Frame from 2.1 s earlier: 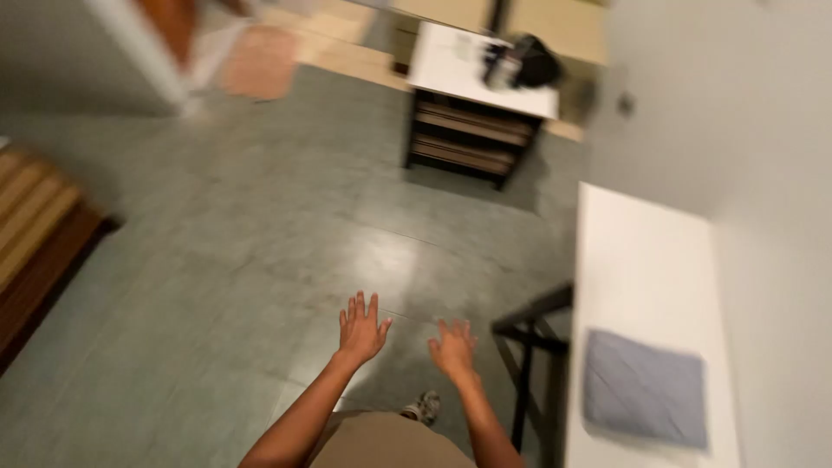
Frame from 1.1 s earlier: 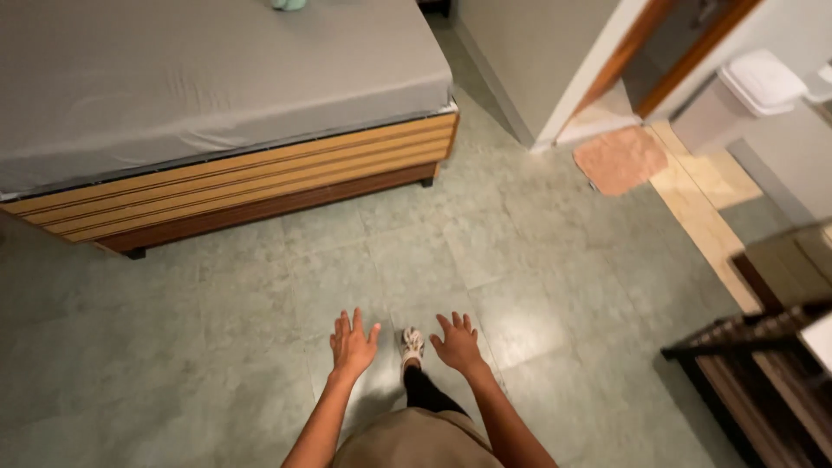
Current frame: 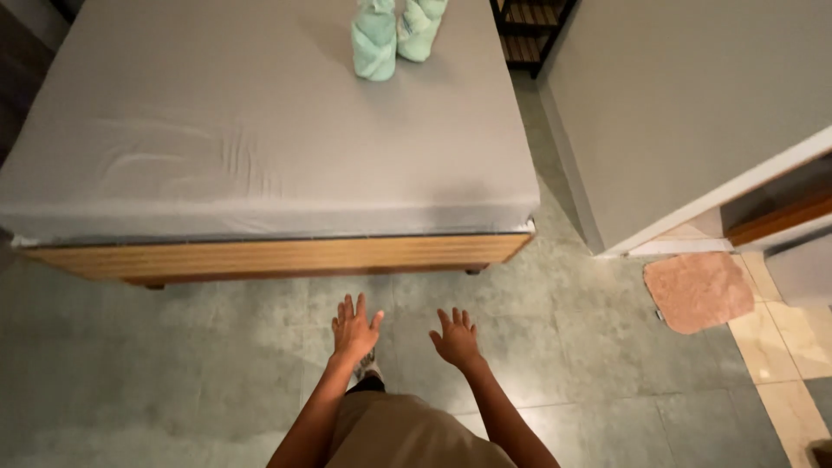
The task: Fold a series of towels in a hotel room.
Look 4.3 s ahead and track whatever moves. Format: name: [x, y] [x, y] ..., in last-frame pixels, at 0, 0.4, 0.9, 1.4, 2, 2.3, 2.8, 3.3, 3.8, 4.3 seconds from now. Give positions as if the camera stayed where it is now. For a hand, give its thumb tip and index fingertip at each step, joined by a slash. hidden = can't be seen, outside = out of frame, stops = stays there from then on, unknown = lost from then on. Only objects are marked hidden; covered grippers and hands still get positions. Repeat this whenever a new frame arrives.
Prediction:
mint green towel with blue stripes: [374, 43] [374, 43] [374, 43] [374, 43] [462, 75] [485, 137] [488, 242] [514, 240] [530, 251] [526, 252]
left hand: [382, 313]/[361, 297] [380, 249]/[362, 233] [372, 243]/[355, 225] [367, 236]/[348, 223] [395, 260]/[380, 245] [423, 279]/[411, 262] [489, 289]/[502, 244] [511, 284]/[523, 245] [510, 286]/[526, 242] [507, 290]/[524, 246]
right hand: [431, 334]/[440, 311] [430, 276]/[438, 256] [432, 230]/[442, 213] [461, 88]/[495, 53] [458, 157]/[471, 159] [521, 196]/[514, 206] [477, 295]/[465, 307] [477, 325]/[493, 329] [479, 331]/[496, 331] [479, 306]/[495, 310]

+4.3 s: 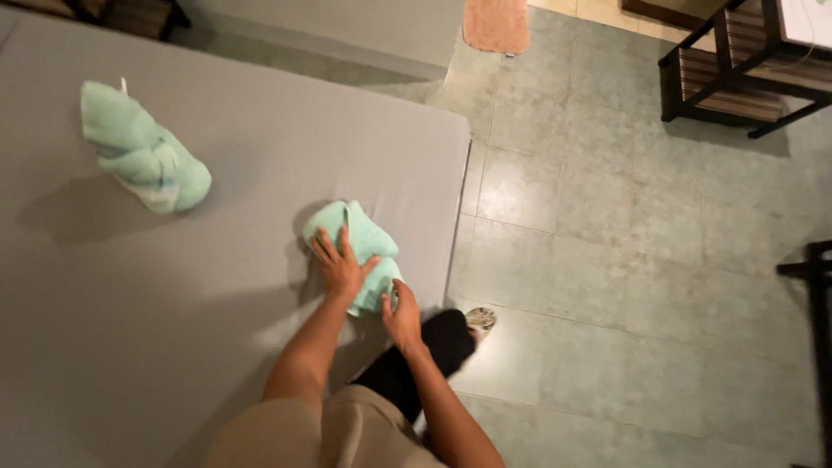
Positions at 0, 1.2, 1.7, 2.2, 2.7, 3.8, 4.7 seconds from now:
mint green towel with blue stripes: [358, 254] [523, 217] [555, 209] [542, 176] [532, 168] [477, 135] [547, 156]
left hand: [378, 259]/[342, 227] [485, 218]/[494, 201] [507, 188]/[500, 149] [441, 131]/[434, 140] [512, 168]/[499, 125] [414, 156]/[372, 123] [277, 67]/[261, 74]
right hand: [385, 295]/[394, 279] [503, 223]/[517, 195] [481, 220]/[502, 209] [512, 239]/[524, 238] [521, 230]/[522, 212] [536, 233]/[538, 216] [670, 206]/[661, 203]

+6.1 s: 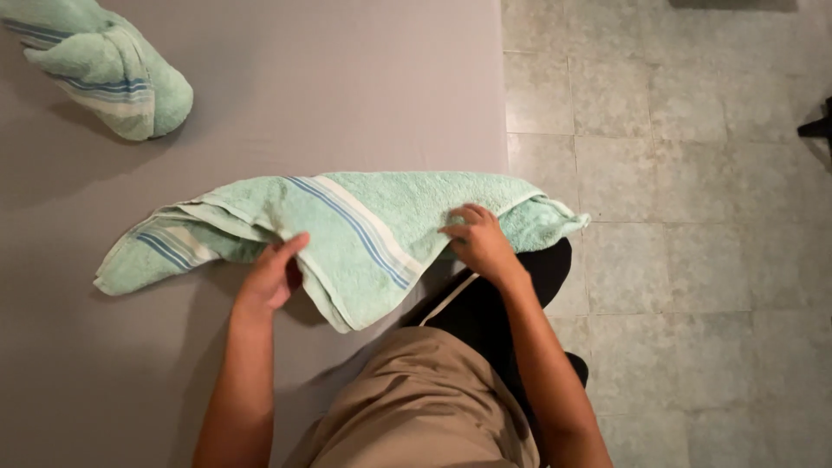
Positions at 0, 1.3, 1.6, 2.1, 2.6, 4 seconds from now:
mint green towel with blue stripes: [345, 234] [345, 179] [358, 165] [353, 176] [349, 175] [383, 255]
left hand: [316, 225]/[314, 232] [352, 172]/[322, 165] [375, 201]/[335, 172] [320, 251]/[312, 249] [389, 258]/[327, 226] [216, 149]/[234, 159]
right hand: [453, 244]/[441, 233] [416, 254]/[411, 221] [414, 304]/[393, 281] [460, 188]/[503, 170] [494, 173]/[499, 171] [684, 153]/[685, 144]

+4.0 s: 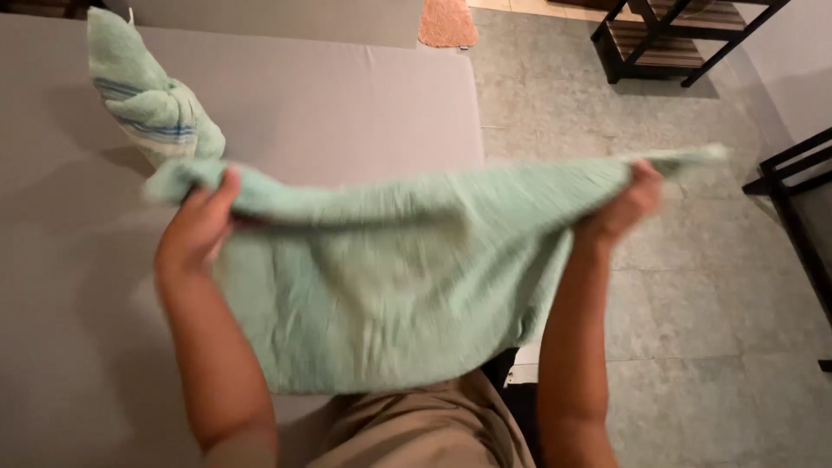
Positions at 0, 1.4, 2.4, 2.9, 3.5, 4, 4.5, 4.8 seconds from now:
mint green towel with blue stripes: [390, 266] [377, 183] [413, 214] [408, 184] [387, 169] [389, 182] stops
left hand: [230, 170]/[242, 180] [255, 251]/[254, 260] [257, 283]/[262, 295] [247, 234]/[270, 241] [274, 168]/[269, 163] [291, 188]/[283, 172] [262, 133]/[258, 133] [264, 126]/[260, 125]
right hand: [637, 172]/[637, 166] [563, 224]/[549, 229] [686, 257]/[675, 247] [658, 216]/[655, 218] [560, 142]/[556, 143] [506, 144]/[501, 124] [522, 115]/[531, 113] [506, 105]/[506, 103]

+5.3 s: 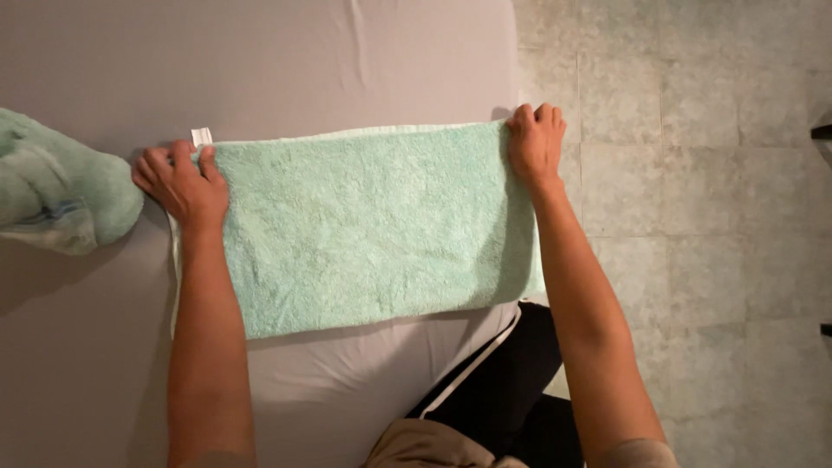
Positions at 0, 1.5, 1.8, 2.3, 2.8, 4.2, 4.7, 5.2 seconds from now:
mint green towel with blue stripes: [358, 230] [372, 215] [371, 228] [387, 286] [388, 312] [350, 218] [367, 315] [391, 289]
left hand: [206, 142]/[193, 151] [255, 238]/[219, 247] [235, 253]/[218, 251] [274, 352]/[255, 337] [229, 363]/[226, 328] [279, 331]/[275, 320] outside/[326, 466] [305, 289]/[289, 287]
right hand: [521, 120]/[522, 120] [526, 257]/[542, 265] [545, 246]/[563, 245] [580, 210]/[612, 212] [588, 205]/[594, 197] [377, 322]/[388, 304] [473, 386]/[470, 354] [481, 378]/[488, 356]

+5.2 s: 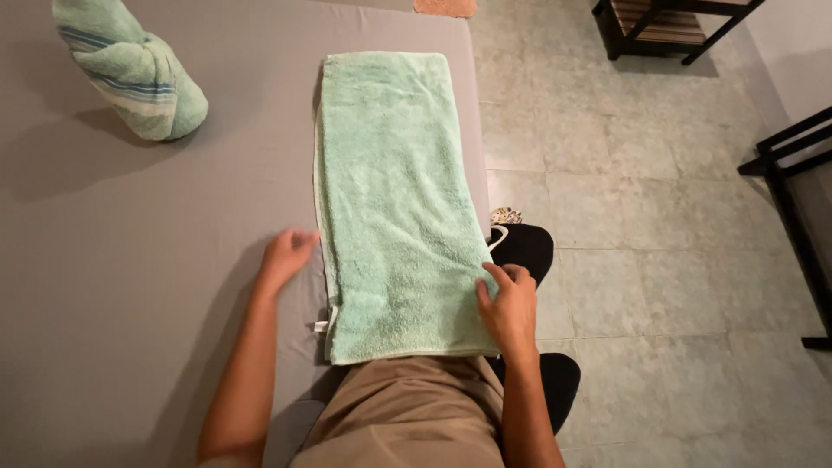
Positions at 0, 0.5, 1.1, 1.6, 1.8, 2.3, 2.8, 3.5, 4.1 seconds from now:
mint green towel with blue stripes: [397, 214] [399, 223] [386, 219] [378, 225] [379, 231] [387, 228] [381, 228] [404, 249] [412, 280]
left hand: [322, 237]/[307, 242] [355, 139]/[330, 145] [333, 107]/[306, 109] [307, 103]/[288, 93] [310, 124]/[289, 114] [343, 259]/[329, 253] [354, 339]/[334, 311] [347, 318]/[358, 310] [286, 347]/[323, 319]
right hand: [478, 283]/[483, 265] [409, 250]/[413, 229] [387, 216]/[392, 196] [385, 217]/[389, 198] [386, 217]/[391, 199] [397, 233]/[398, 209] [451, 293]/[461, 275] [504, 306]/[501, 295] [592, 328]/[547, 319]

